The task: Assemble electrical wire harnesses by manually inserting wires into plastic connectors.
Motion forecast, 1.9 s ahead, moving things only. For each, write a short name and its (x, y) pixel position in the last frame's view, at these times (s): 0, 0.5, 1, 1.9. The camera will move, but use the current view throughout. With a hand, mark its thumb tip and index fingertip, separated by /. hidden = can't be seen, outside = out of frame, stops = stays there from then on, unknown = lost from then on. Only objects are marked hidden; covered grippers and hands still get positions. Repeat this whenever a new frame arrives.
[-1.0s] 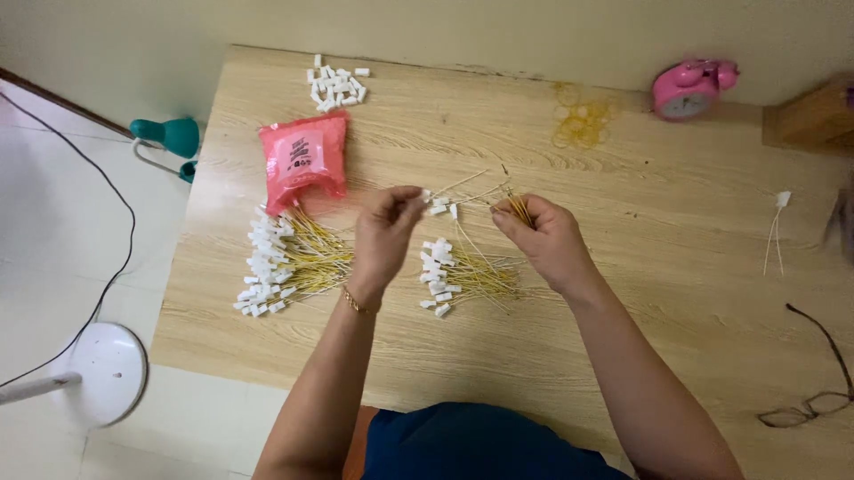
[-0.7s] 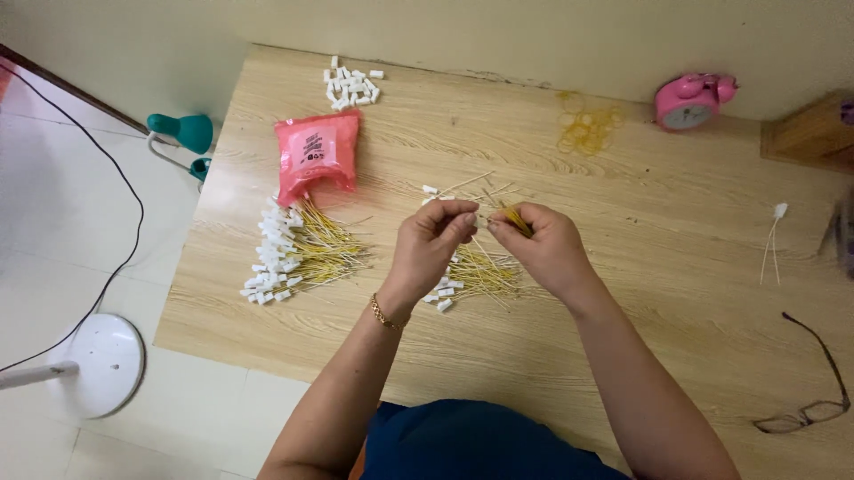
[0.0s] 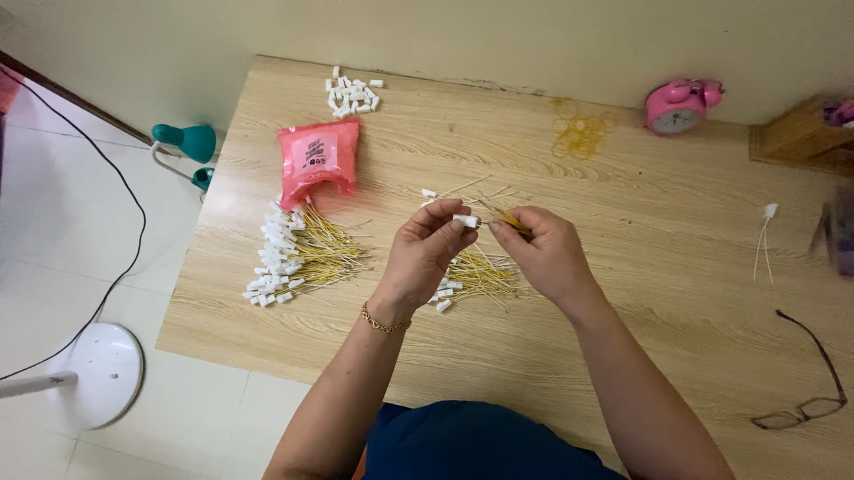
bundle of yellow wires: (511, 221) (496, 216) (493, 218) (464, 213)
white plastic connector with wire: (466, 220) (466, 221) (465, 228) (449, 235)
left hand: (456, 223)/(459, 207) (458, 224)/(460, 209) (459, 226)/(460, 215) (429, 206)/(423, 198)
right hand: (494, 227)/(500, 227) (486, 226)/(492, 231) (480, 224)/(490, 229) (455, 223)/(471, 218)

